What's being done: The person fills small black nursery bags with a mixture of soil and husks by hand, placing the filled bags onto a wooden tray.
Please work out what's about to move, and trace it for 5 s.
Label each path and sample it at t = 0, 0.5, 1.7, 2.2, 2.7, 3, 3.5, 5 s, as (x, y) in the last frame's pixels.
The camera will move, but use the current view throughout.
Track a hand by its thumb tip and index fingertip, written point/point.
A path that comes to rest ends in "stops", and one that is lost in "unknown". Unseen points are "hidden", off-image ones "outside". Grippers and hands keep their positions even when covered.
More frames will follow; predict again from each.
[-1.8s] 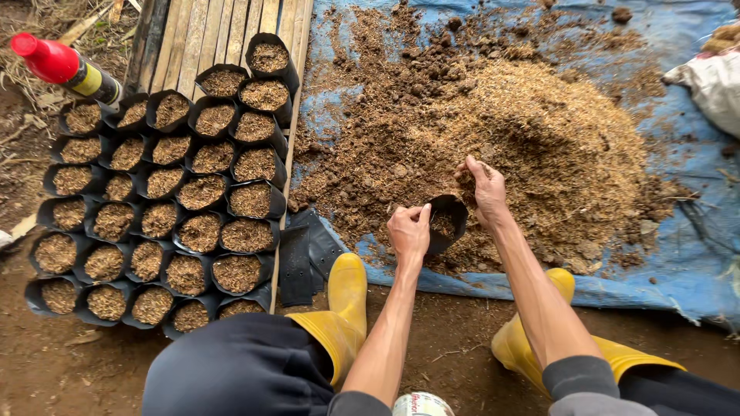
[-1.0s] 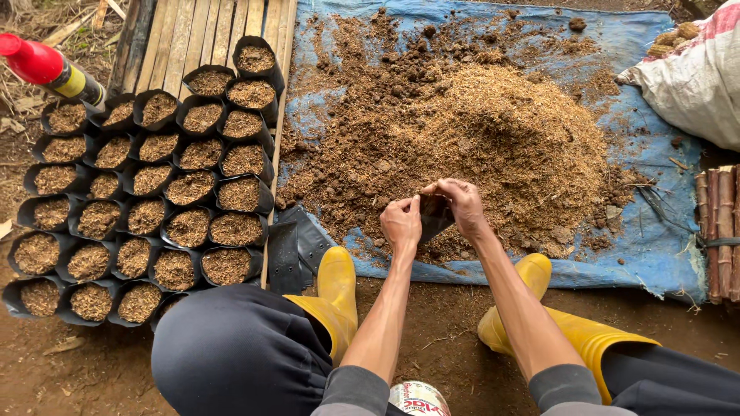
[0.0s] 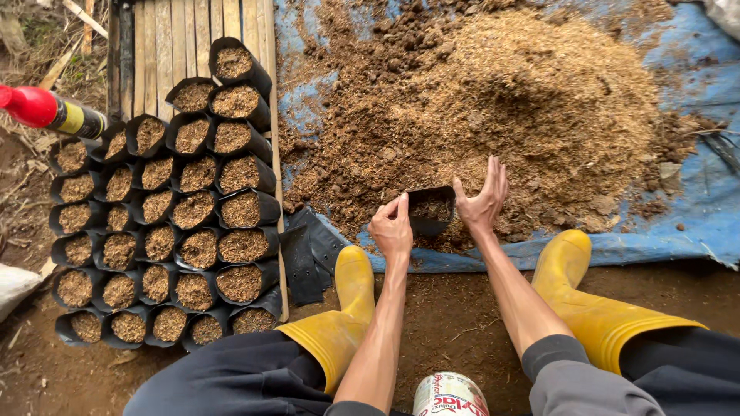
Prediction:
small black nursery bag: (430, 210) (428, 209) (430, 221) (432, 211) (427, 208) (426, 211) (420, 216) (415, 213)
left hand: (402, 197)/(402, 195) (400, 197)/(401, 197) (413, 196)/(413, 194) (426, 227)/(402, 213) (416, 229)/(398, 205) (419, 230)/(399, 205) (403, 233)/(394, 210) (392, 204)/(393, 201)
right hand: (456, 180)/(491, 157) (463, 178)/(472, 162) (429, 217)/(422, 193) (451, 205)/(448, 199) (430, 217)/(436, 200) (418, 218)/(434, 198) (424, 225)/(428, 208) (402, 171)/(411, 172)

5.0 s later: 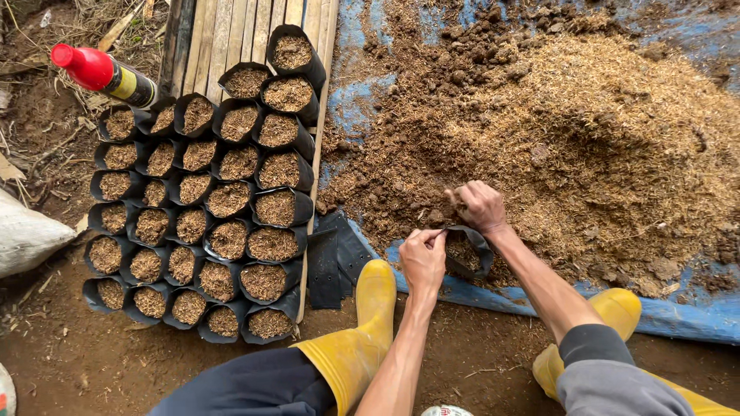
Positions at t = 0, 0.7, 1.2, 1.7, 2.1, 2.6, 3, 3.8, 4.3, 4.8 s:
small black nursery bag: (465, 251) (473, 251) (477, 252) (472, 262) (468, 270) (469, 265) (469, 262) (471, 270) (458, 254) (386, 230)
left hand: (441, 236)/(442, 232) (468, 225)/(465, 229) (465, 228)/(468, 233) (456, 226)/(459, 229) (455, 239)/(458, 241) (463, 241)/(464, 243) (464, 245)/(466, 248) (447, 257)/(451, 254) (437, 263)/(440, 277) (386, 249)/(386, 267)
right hand: (451, 195)/(460, 197) (501, 189)/(487, 212) (490, 214)/(472, 209) (471, 255)/(462, 233) (473, 272)/(464, 258) (473, 263)/(464, 261) (477, 262)/(473, 264) (491, 258)/(498, 246) (487, 239)/(485, 233) (416, 224)/(435, 190)

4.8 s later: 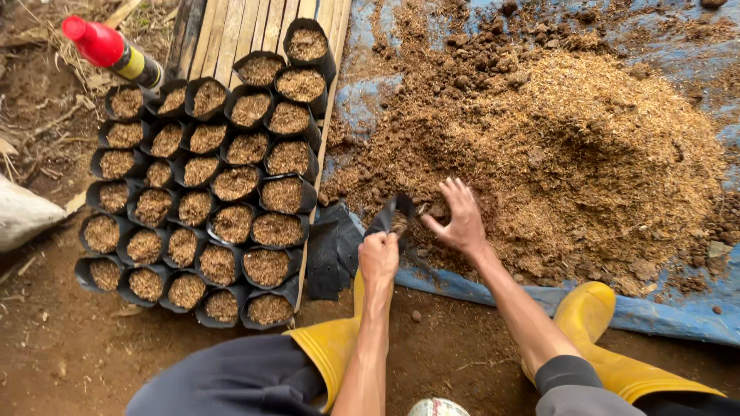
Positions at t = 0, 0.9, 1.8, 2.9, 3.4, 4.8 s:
small black nursery bag: (393, 220) (434, 221) (425, 246) (422, 241) (418, 242) (434, 235)
left hand: (392, 238)/(391, 255) (418, 228)/(417, 241) (411, 233)/(414, 222) (421, 217)/(421, 213) (409, 218)/(407, 213) (421, 215)/(418, 211)
right hand: (422, 215)/(440, 184) (457, 180)/(464, 173) (460, 189)/(460, 189) (430, 212)/(420, 220) (425, 241)/(416, 223) (489, 131)/(507, 116)

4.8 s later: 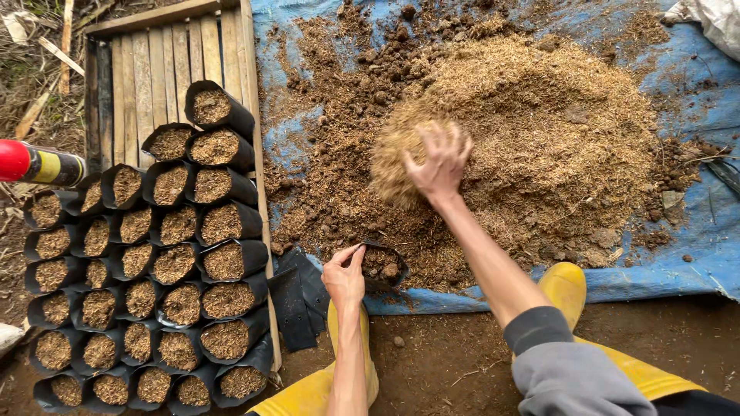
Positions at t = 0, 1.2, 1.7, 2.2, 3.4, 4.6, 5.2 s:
small black nursery bag: (380, 266) (376, 264) (364, 264) (381, 262) (366, 259) (364, 260) (353, 266)
left hand: (362, 249)/(359, 245) (360, 245)/(358, 240) (345, 247)/(345, 241) (359, 244)/(361, 239) (345, 244)/(340, 246) (351, 230)/(351, 230) (342, 233)/(342, 230)
right hand: (404, 150)/(418, 130) (361, 146)/(368, 130) (333, 209)/(322, 188) (408, 201)/(395, 182) (427, 159)/(437, 161) (356, 229)/(343, 228) (347, 259)/(338, 252)

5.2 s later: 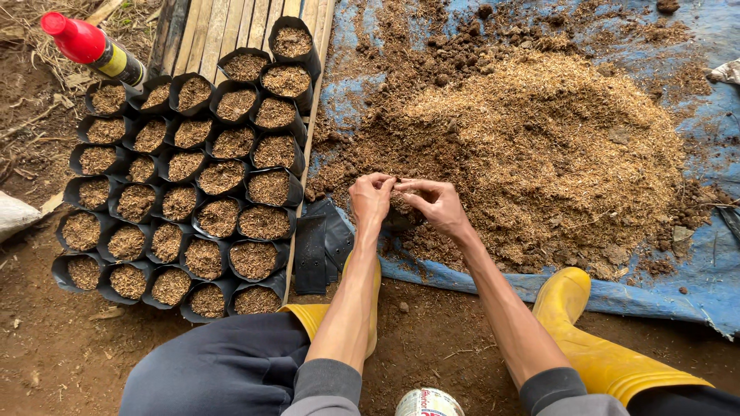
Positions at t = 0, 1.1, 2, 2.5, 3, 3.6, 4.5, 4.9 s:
left hand: (393, 182)/(392, 180) (385, 207)/(379, 206) (385, 195)/(381, 195) (382, 196)/(378, 197) (382, 193)/(381, 190) (379, 194)/(380, 190) (370, 200)/(375, 195) (382, 204)/(370, 205)
right hand: (406, 195)/(397, 188) (403, 222)/(410, 196) (446, 153)/(464, 128) (467, 128)/(469, 134) (420, 157)/(409, 157) (396, 177)/(384, 181) (392, 206)/(407, 179) (390, 210)/(409, 196)

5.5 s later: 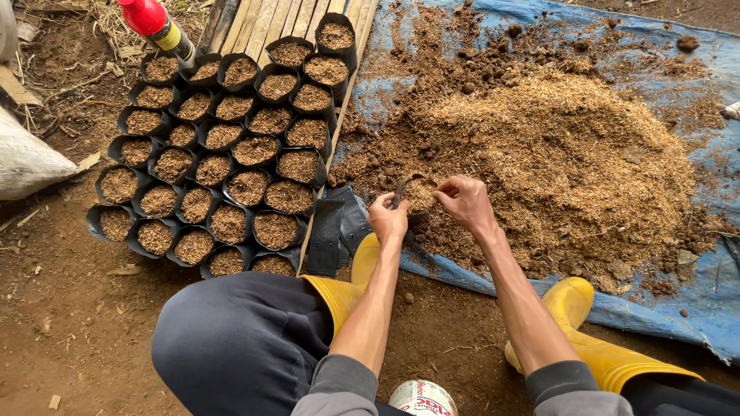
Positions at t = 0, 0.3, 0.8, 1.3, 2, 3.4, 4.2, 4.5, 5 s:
small black nursery bag: (417, 198) (419, 197) (422, 201) (422, 204) (421, 208) (397, 48) outside outside outside
left hand: (407, 202)/(393, 192) (414, 198)/(392, 195) (419, 208)/(384, 197) (414, 211)/(398, 197) (391, 183)/(399, 188) (368, 39)/(374, 57) outside outside outside
right hand: (437, 194)/(438, 193) (438, 196)/(434, 187) (441, 197)/(442, 186) (492, 210)/(497, 215) (429, 232)/(427, 213) (404, 79)/(404, 41) outside (340, 0)/outside (361, 33)/(361, 20)

